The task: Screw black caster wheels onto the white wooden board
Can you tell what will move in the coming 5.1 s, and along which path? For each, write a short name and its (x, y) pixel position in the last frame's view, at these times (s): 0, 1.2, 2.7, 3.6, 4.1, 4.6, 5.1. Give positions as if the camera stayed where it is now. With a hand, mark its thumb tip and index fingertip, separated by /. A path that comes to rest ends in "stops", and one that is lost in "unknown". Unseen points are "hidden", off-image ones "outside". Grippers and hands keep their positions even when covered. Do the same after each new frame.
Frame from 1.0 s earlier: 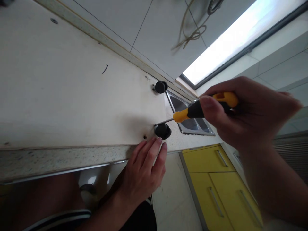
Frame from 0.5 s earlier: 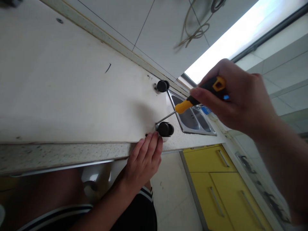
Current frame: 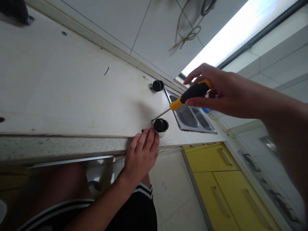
yellow and black screwdriver: (183, 99) (203, 98) (192, 114) (191, 114) (186, 116) (193, 114) (209, 114)
black caster wheel: (161, 125) (159, 123) (157, 123) (159, 124) (160, 125) (159, 122) (157, 120)
left hand: (155, 145)/(158, 132) (163, 127)/(152, 116) (155, 127)/(156, 113) (158, 129)/(157, 115) (159, 129)/(158, 116) (158, 128)/(160, 120) (155, 126)/(157, 117)
right hand: (180, 105)/(185, 91) (206, 81)/(222, 87) (196, 106)/(196, 103) (191, 114)/(194, 103) (188, 112)/(192, 108) (193, 108)/(200, 97) (211, 101)/(218, 103)

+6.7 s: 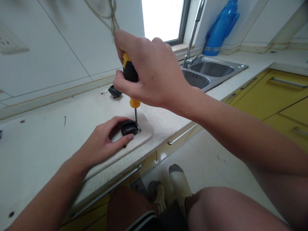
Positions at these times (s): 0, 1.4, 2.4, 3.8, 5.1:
yellow and black screwdriver: (134, 94) (110, 97) (134, 98) (136, 98) (140, 95)
right hand: (117, 72)/(120, 67) (112, 104)/(109, 83) (116, 79)/(128, 65) (119, 80)/(132, 64) (117, 75)/(126, 61)

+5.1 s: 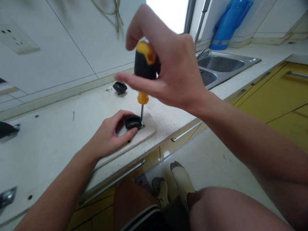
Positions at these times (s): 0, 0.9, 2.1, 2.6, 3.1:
yellow and black screwdriver: (144, 86) (160, 95) (165, 117) stops
white wooden board: (63, 141) (63, 141) (64, 144) (64, 147) (70, 146)
black caster wheel: (133, 122) (135, 124) (138, 120) (138, 120) (143, 120)
left hand: (136, 129)/(134, 117) (139, 133)/(140, 115) outside/(1, 164) outside unknown
right hand: (121, 67)/(130, 53) (158, 101)/(160, 97) (142, 115)/(144, 108) (142, 116)/(142, 109) (148, 110)/(147, 106)

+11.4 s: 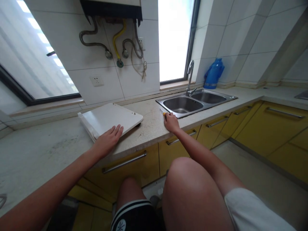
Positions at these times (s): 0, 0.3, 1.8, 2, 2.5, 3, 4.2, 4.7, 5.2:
yellow and black screwdriver: (166, 115) (165, 115) (174, 112) (173, 113) (170, 114) (166, 109) (140, 100) (142, 100) (143, 104)
white wooden board: (111, 120) (105, 119) (147, 110) (143, 111) (125, 117) (126, 114) (124, 115) (127, 115) (127, 115)
left hand: (111, 138)/(122, 129) (95, 140)/(110, 131) (144, 122)/(148, 114) (139, 123)/(143, 116) (119, 129)/(125, 122) (124, 126)/(128, 119) (124, 128)/(128, 121) stops
right hand: (162, 120)/(165, 116) (162, 120)/(165, 116) (172, 112)/(175, 111) (172, 111)/(175, 111) (170, 112)/(172, 111) (167, 103)/(169, 103) (134, 93)/(138, 90) (136, 93)/(139, 88) (137, 99)/(140, 95)

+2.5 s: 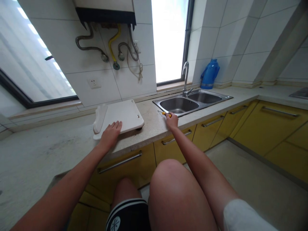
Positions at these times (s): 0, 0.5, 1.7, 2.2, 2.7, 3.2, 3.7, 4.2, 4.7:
yellow and black screwdriver: (165, 114) (161, 109) (135, 101) (137, 101) (138, 105) (138, 106) (143, 105) (149, 105) (151, 104)
left hand: (115, 130)/(121, 122) (119, 127)/(124, 120) (119, 128)/(124, 122) (122, 128)/(126, 121) (122, 128)/(126, 121) (121, 128)/(126, 121) (127, 127)/(131, 120) (134, 125)/(137, 119) (137, 125)/(140, 119)
right hand: (165, 112)/(167, 112) (161, 104)/(164, 104) (128, 94)/(132, 92) (130, 95)/(134, 90) (132, 101)/(135, 97) (134, 102)/(137, 99) (140, 101)/(144, 98) (145, 100)/(149, 97) (147, 102)/(150, 97)

